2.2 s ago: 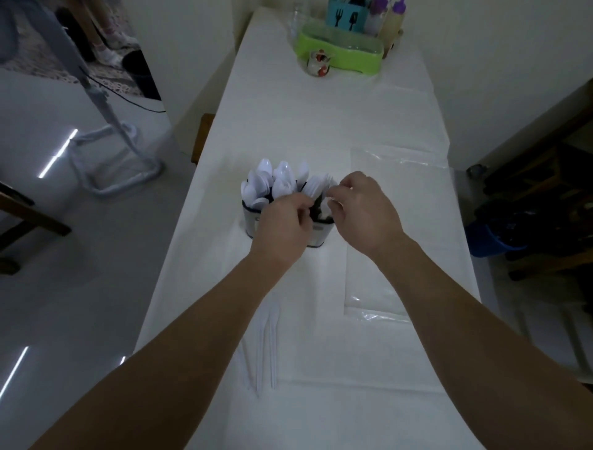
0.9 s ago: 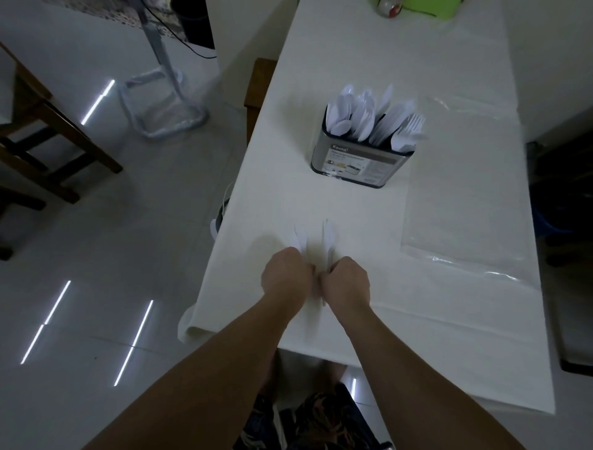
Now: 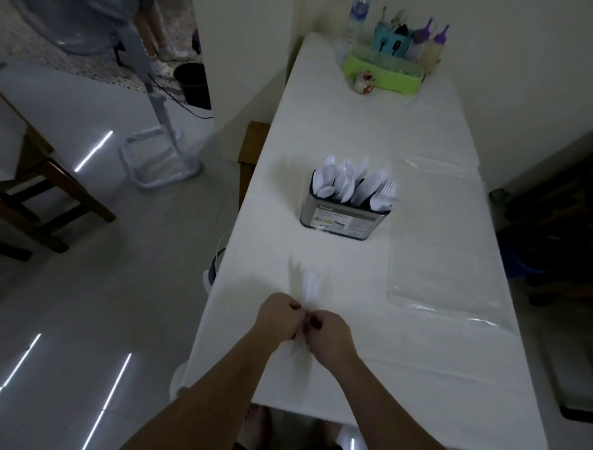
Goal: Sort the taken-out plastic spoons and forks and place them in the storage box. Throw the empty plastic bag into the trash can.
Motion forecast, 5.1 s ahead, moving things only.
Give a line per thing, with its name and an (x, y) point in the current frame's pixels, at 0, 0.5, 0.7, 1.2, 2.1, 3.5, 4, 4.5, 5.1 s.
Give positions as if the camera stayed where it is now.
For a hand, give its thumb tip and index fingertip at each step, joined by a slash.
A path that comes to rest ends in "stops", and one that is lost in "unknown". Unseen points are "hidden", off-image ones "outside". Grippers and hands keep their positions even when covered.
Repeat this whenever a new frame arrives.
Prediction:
bunch of white plastic knives: (307, 304) (327, 284) (346, 279) (365, 230) (383, 181) (370, 196) stops
left hand: (304, 313)/(302, 323) (316, 289)/(324, 298) (329, 286)/(339, 293) (358, 237)/(359, 249) (339, 228)/(335, 212) (351, 247)/(349, 222) (398, 303)/(396, 276) (405, 291)/(425, 268) (388, 283)/(411, 269)
right hand: (307, 323)/(305, 336) (327, 290)/(325, 306) (355, 261)/(357, 263) (376, 216)/(373, 213) (403, 153)/(400, 160) (411, 224)/(418, 197) (481, 324)/(496, 298) (504, 333)/(504, 305) (506, 342)/(487, 323)

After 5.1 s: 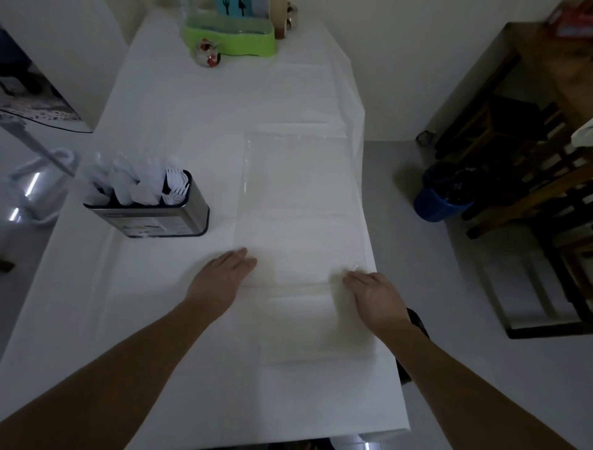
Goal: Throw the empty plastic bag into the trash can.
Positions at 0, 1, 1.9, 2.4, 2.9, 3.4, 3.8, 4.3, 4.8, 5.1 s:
clear plastic zip bag: (301, 212) (290, 239) (284, 225) (280, 226) (283, 235) (326, 242) (427, 303) (475, 338) (448, 342) (432, 348)
left hand: (224, 277)/(252, 254) (222, 279)/(228, 278) (207, 242)/(209, 219) (214, 237)/(207, 236) (218, 252)/(216, 243) (267, 241)/(263, 220) (366, 280)/(366, 252) (432, 318)/(432, 300) (415, 322)/(410, 313) (403, 335)/(398, 323)
right hand: (366, 305)/(348, 289) (358, 273)/(360, 253) (351, 229)/(347, 223) (334, 235)/(348, 233) (341, 246)/(339, 246) (397, 272)/(394, 268) (492, 372)/(486, 362) (528, 397)/(523, 390) (483, 380)/(479, 374) (459, 379)/(455, 374)

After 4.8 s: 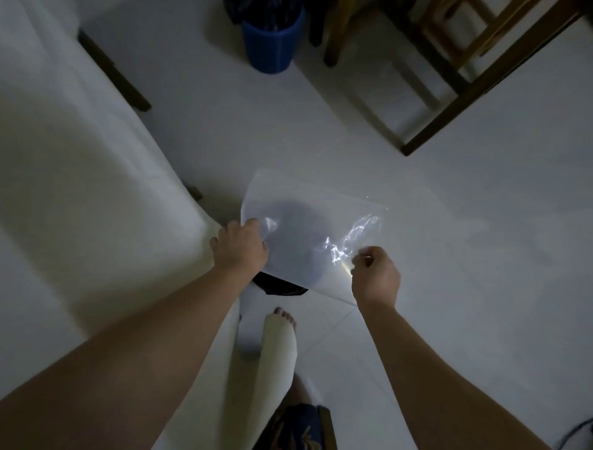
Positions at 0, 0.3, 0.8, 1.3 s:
clear plastic zip bag: (310, 238) (310, 245) (313, 252) (300, 247)
left hand: (262, 240)/(255, 230) (274, 251)/(266, 239) (291, 276)/(288, 257) (291, 276)/(291, 259)
right hand: (362, 259)/(356, 254) (349, 261)/(344, 257) (346, 268)/(344, 265) (310, 275)/(310, 271)

